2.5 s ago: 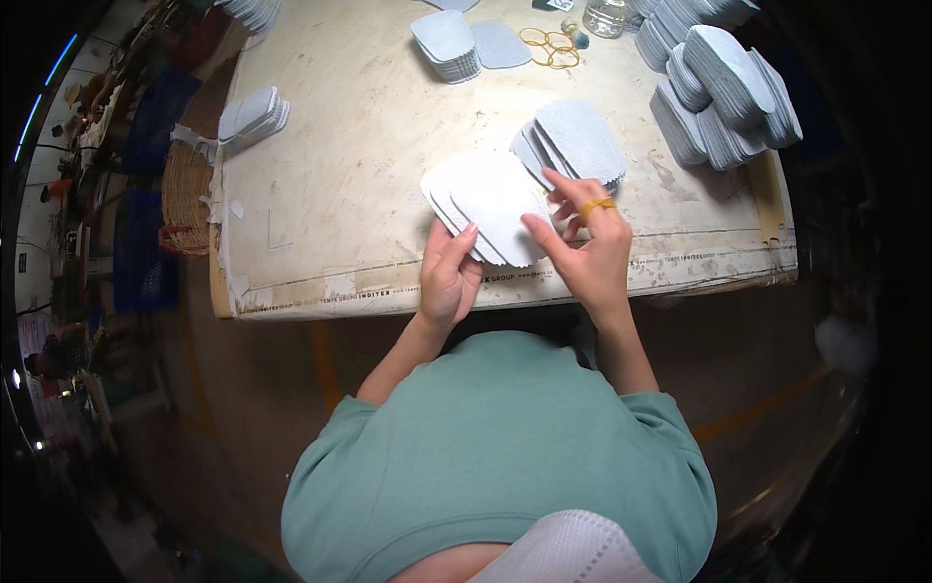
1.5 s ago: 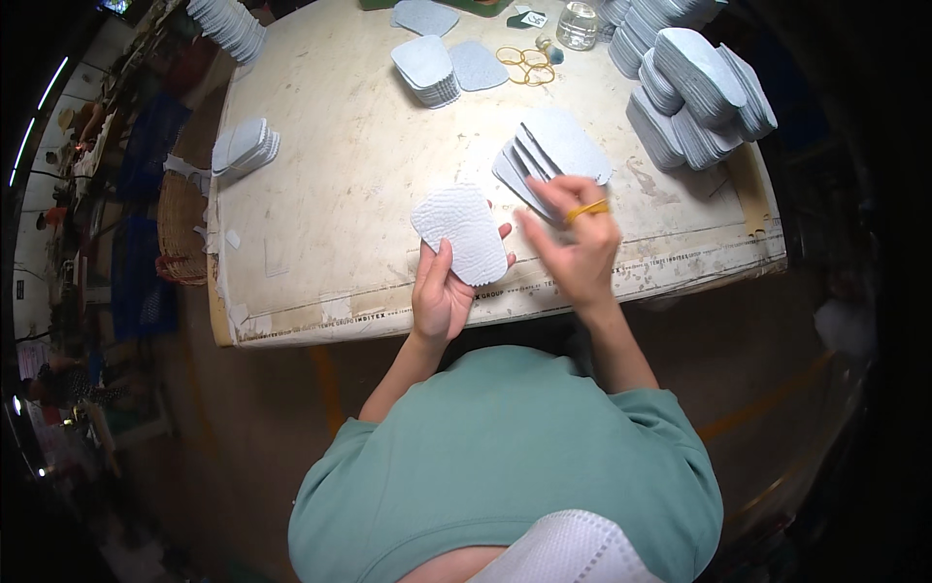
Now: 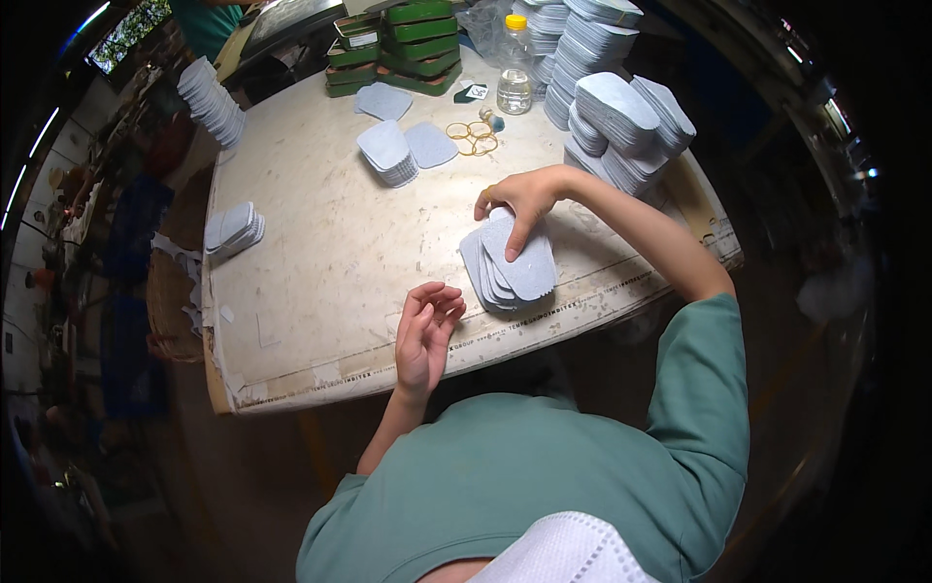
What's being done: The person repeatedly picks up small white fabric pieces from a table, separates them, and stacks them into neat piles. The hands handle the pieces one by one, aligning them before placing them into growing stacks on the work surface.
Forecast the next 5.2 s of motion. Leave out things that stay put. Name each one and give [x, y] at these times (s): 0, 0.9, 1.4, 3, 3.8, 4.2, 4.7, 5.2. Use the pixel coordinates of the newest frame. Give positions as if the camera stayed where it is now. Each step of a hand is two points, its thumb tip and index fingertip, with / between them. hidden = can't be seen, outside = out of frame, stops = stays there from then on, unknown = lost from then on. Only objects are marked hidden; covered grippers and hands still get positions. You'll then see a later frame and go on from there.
thick stack of pale fabric pieces: [510, 262] [466, 293] [456, 300] [650, 49] [633, 72] stops
bundle of white fabric pieces: [233, 230] [233, 230] [233, 230] [233, 230] [233, 230] [238, 225] [268, 258] [410, 265]
yellow rubber band: hidden hidden hidden hidden hidden hidden [265, 256] [411, 268]
left hand: [427, 310]/[437, 285] [477, 333]/[430, 262] [453, 336]/[423, 268] [473, 312]/[474, 295] [295, 281]/[288, 260] [212, 218]/[224, 225] [277, 273]/[237, 245] [397, 280]/[406, 262]
right hand: [511, 262]/[490, 219] [521, 267]/[489, 237] [502, 265]/[465, 240] [672, 23]/[649, 31] [661, 39]/[664, 36] [577, 170]/[574, 142] [456, 303]/[450, 277] [448, 272]/[444, 252]

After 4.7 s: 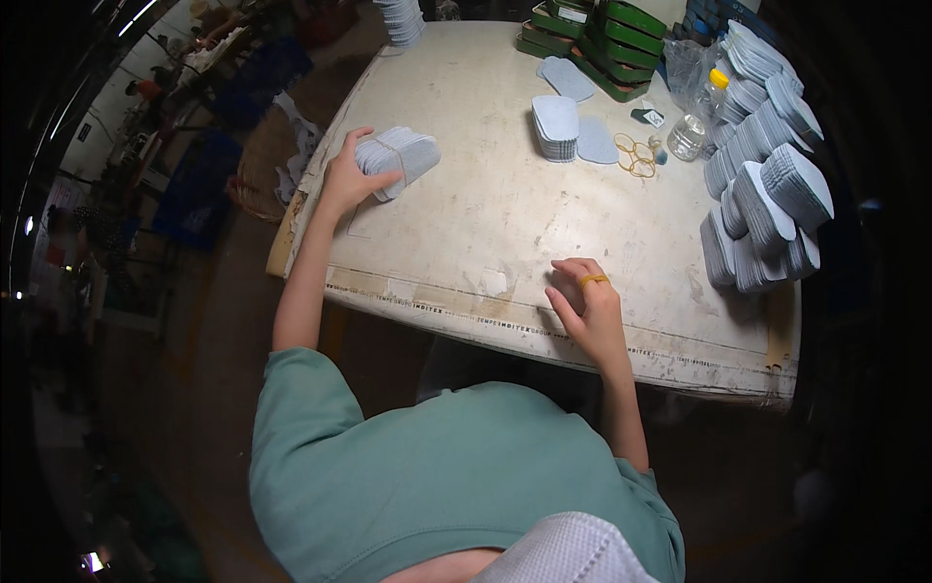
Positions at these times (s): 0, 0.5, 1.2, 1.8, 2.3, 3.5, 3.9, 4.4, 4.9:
bundle of white fabric pieces: [396, 159] [536, 235] [539, 284] [522, 281] [515, 268] [536, 269] [534, 265] [523, 264] [518, 267]
yellow rubber band: [393, 156] [534, 239] [576, 259] hidden hidden hidden hidden hidden hidden
rough gray fabric piece: hidden hidden hidden hidden hidden [562, 274] [569, 271] [569, 286] [597, 271]
rough gray fabric piece: hidden hidden hidden hidden hidden [536, 257] [540, 248] [550, 250] [567, 243]
left hand: [397, 177]/[370, 133] [516, 242]/[528, 231] [513, 275]/[530, 239] [520, 309]/[516, 229] [470, 261]/[526, 230] [528, 265]/[529, 240] [536, 265]/[528, 239] [535, 268]/[519, 237] [508, 266]/[515, 242]
right hand: [552, 292]/[559, 266] [564, 260]/[573, 241] [636, 297]/[604, 271] [519, 318]/[537, 236] [522, 263]/[544, 225] [581, 279]/[581, 265] [577, 281]/[590, 264] [567, 282]/[582, 254] [608, 260]/[620, 223]

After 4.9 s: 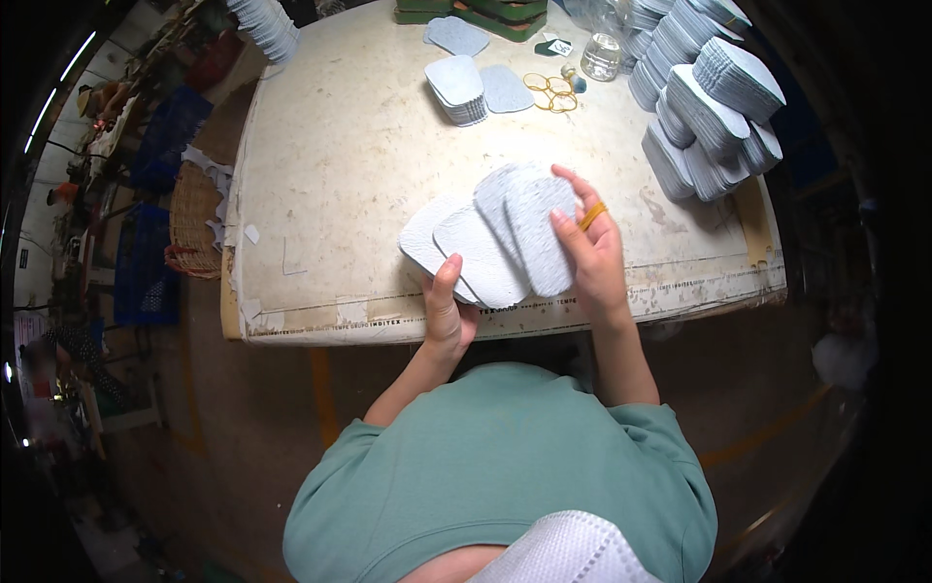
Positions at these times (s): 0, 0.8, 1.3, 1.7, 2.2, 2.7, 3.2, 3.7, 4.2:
bundle of white fabric pieces: [459, 252] [441, 260] [441, 262] [449, 262] [455, 256] [468, 249] [466, 255] [466, 248] [473, 250]
rough gray fabric piece: [543, 230] [612, 221] [563, 226] [573, 124] [465, 31] [465, 31] hidden hidden hidden
rough gray fabric piece: [504, 208] [563, 214] [552, 224] [567, 131] [458, 41] [458, 41] hidden hidden hidden
white rounded fabric piece: [482, 255] [453, 262] [454, 265] [464, 263] [469, 255] [488, 250] [552, 195] [542, 194] [531, 194]
white rounded fabric piece: hidden hidden hidden hidden hidden hidden [476, 249] [545, 200] hidden
white rounded fabric piece: hidden hidden hidden hidden hidden hidden hidden [475, 242] [553, 178]
left hand: [449, 254]/[451, 223] [415, 263]/[436, 219] [415, 265]/[436, 220] [423, 265]/[443, 225] [429, 262]/[445, 228] [449, 253]/[458, 224] [447, 261]/[458, 225] [448, 262]/[462, 227] [452, 267]/[459, 230]
right hand: [552, 214]/[554, 169] [631, 195]/[621, 174] [568, 247]/[592, 227] [592, 112]/[582, 95] [507, 35]/[508, 30] [546, 264]/[528, 231] [560, 228]/[565, 204] [565, 221]/[562, 202] [569, 217]/[574, 198]

